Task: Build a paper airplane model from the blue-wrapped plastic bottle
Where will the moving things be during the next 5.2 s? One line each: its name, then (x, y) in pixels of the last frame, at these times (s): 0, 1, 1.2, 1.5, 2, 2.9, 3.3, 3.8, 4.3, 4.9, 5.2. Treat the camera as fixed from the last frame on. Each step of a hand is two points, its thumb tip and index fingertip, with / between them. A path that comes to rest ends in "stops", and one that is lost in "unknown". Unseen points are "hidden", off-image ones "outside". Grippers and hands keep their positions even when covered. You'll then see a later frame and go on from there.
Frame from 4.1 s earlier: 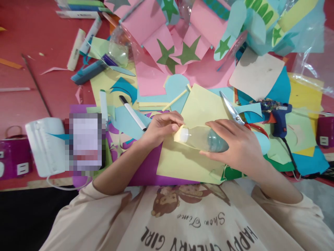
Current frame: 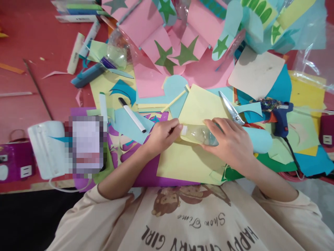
blue-wrapped plastic bottle: (224, 137) (225, 135) (225, 135) (225, 135) (226, 144) (228, 139) (217, 137) (213, 134) (227, 130) (208, 73) (202, 69)
wide pale yellow paper strip: (182, 136) (183, 129) (183, 128) (183, 129) (181, 136) (181, 131) (171, 129) (166, 125) (180, 121) (171, 101) (168, 94)
left hand: (180, 125)/(171, 134) (179, 122)/(175, 130) (178, 122)/(177, 129) (181, 121)/(178, 130) (177, 130)/(175, 137) (177, 123)/(179, 133) (163, 121)/(171, 130) (160, 117)/(166, 127) (184, 127)/(181, 111) (168, 111)/(170, 110) (163, 107)/(158, 107)
right hand: (204, 138)/(206, 123) (204, 137)/(210, 122) (204, 137)/(210, 121) (205, 137)/(211, 121) (204, 148)/(212, 126) (205, 141)/(212, 122) (195, 141)/(203, 120) (192, 138)/(198, 117) (200, 132)/(204, 111) (190, 90)/(192, 59) (180, 82)/(178, 51)

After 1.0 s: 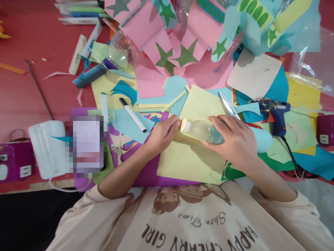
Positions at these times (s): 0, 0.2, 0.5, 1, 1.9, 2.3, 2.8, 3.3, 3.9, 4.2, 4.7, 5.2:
blue-wrapped plastic bottle: (224, 135) (225, 135) (224, 134) (226, 142) (228, 138) (216, 136) (213, 133) (226, 129) (208, 74) (201, 70) (199, 72) (199, 72)
wide pale yellow paper strip: (183, 128) (183, 128) (183, 128) (181, 136) (181, 130) (171, 128) (166, 125) (180, 121) (171, 102) (168, 95) (170, 105) (193, 121)
left hand: (179, 122)/(175, 130) (178, 122)/(178, 129) (181, 120)/(178, 130) (178, 129)/(175, 136) (177, 122)/(179, 132) (164, 121)/(171, 129) (161, 116)/(166, 126) (185, 126)/(181, 111) (168, 111)/(171, 110) (163, 107)/(159, 107) (152, 111)/(169, 112) (179, 126)/(183, 127)
right hand: (204, 136)/(210, 121) (203, 136)/(209, 121) (205, 137)/(210, 121) (204, 147)/(211, 125) (205, 140)/(212, 122) (195, 140)/(203, 119) (192, 137)/(198, 117) (200, 131)/(204, 111) (190, 91)/(191, 61) (180, 83)/(178, 53) (205, 105)/(198, 104) (204, 111)/(202, 111)

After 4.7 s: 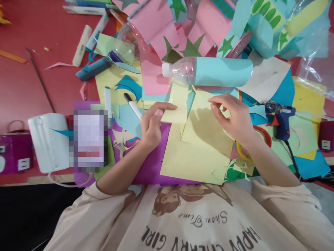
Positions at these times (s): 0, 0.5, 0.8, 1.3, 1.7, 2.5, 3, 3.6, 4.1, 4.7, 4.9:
wide pale yellow paper strip: (177, 103) (199, 120) (203, 120) (203, 120) (203, 120) (203, 120) (203, 120) (203, 120) (203, 120) (203, 120) (201, 121)
white marker with black tip: (135, 109) (135, 109) (135, 109) (144, 94) (200, 124) (215, 100) (215, 101) (211, 122) (216, 125) (231, 103) (229, 101)
black marker cap: (127, 98) (127, 98) (127, 98) (139, 74) (192, 108) (197, 93) (197, 95) hidden hidden (147, 111) (147, 111)
left hand: (160, 108)/(176, 110) (186, 124)/(189, 126) (140, 96)/(131, 106) (151, 98)/(145, 100) (208, 126)/(202, 120) (190, 109)/(183, 124) (190, 112)/(183, 116) (197, 128)/(202, 121) (199, 133)/(201, 120) (190, 133)/(198, 127) (198, 139)/(207, 127)
right hand: (213, 105)/(206, 103) (211, 111)/(208, 111) (212, 111)/(209, 110) (221, 102)/(220, 103) (202, 135)/(205, 131) (221, 104)/(218, 106) (221, 103)/(217, 104) (208, 127)/(204, 123) (213, 131)/(207, 126) (241, 97)/(228, 99) (239, 95)/(227, 98)

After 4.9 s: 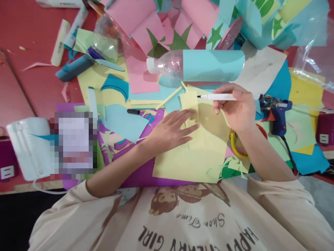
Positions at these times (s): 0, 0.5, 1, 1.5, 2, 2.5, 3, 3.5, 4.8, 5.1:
white marker with black tip: (219, 97) (220, 105) (219, 107) (230, 101) (213, 116) (212, 117) (208, 119) (208, 120) (213, 116) (214, 116)
left hand: (191, 138)/(200, 126) (186, 136)/(200, 128) (187, 140)/(200, 129) (186, 145)/(198, 131) stops
right hand: (229, 91)/(217, 94) (209, 98)/(199, 103) (210, 100)/(199, 100) (216, 94)/(214, 98) (197, 116)/(203, 119) (196, 117)/(201, 120) (194, 120)/(196, 122) (194, 123)/(197, 125) (198, 117)/(201, 120) (199, 116)/(205, 120)

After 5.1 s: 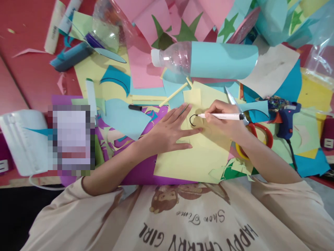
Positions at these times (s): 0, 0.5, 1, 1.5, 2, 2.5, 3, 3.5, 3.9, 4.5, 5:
wide pale yellow paper strip: (195, 119) (195, 119) (195, 119) (195, 119) (195, 119) (193, 111) stops
white marker with black tip: (221, 116) (224, 116) (222, 121) (221, 121) (234, 114) (226, 113) (216, 124) (215, 124) (214, 126) (214, 130) (215, 130)
left hand: (189, 146)/(201, 130) (189, 146)/(202, 130) (190, 146)/(201, 130) (190, 146)/(202, 129) (190, 145)/(202, 130) (188, 142)/(194, 130) (186, 143)/(192, 134) (185, 144)/(191, 136) (182, 147)/(189, 139) stops
right hand: (204, 116)/(210, 120) (208, 116)/(215, 121) (206, 121)/(211, 126) (206, 122)/(212, 127) (215, 110)/(221, 118) (207, 111)/(208, 112) (198, 123)/(202, 124) (197, 123)/(201, 124) (196, 127)/(199, 128) (197, 133)/(205, 135) (199, 136)/(207, 137)

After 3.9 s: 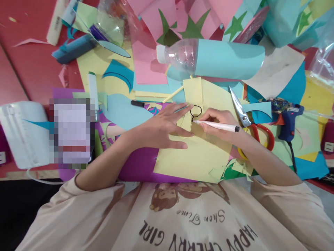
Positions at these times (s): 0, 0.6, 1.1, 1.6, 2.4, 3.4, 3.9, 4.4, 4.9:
white marker with black tip: (217, 125) (216, 129) (218, 129) (219, 128) (227, 117) (222, 119) (225, 120) (225, 122) (224, 125)
left hand: (184, 145)/(191, 138) (184, 143)/(189, 140) (184, 143)/(189, 139) (184, 143)/(189, 139) (187, 139)/(195, 125) stops
right hand: (198, 126)/(201, 127) (199, 132)/(207, 134) (201, 135)/(209, 137) (203, 135)/(211, 136) (206, 115)/(210, 116) (203, 116)/(208, 119) (208, 118)/(212, 122) (208, 121)/(214, 126) (206, 127)/(214, 131)

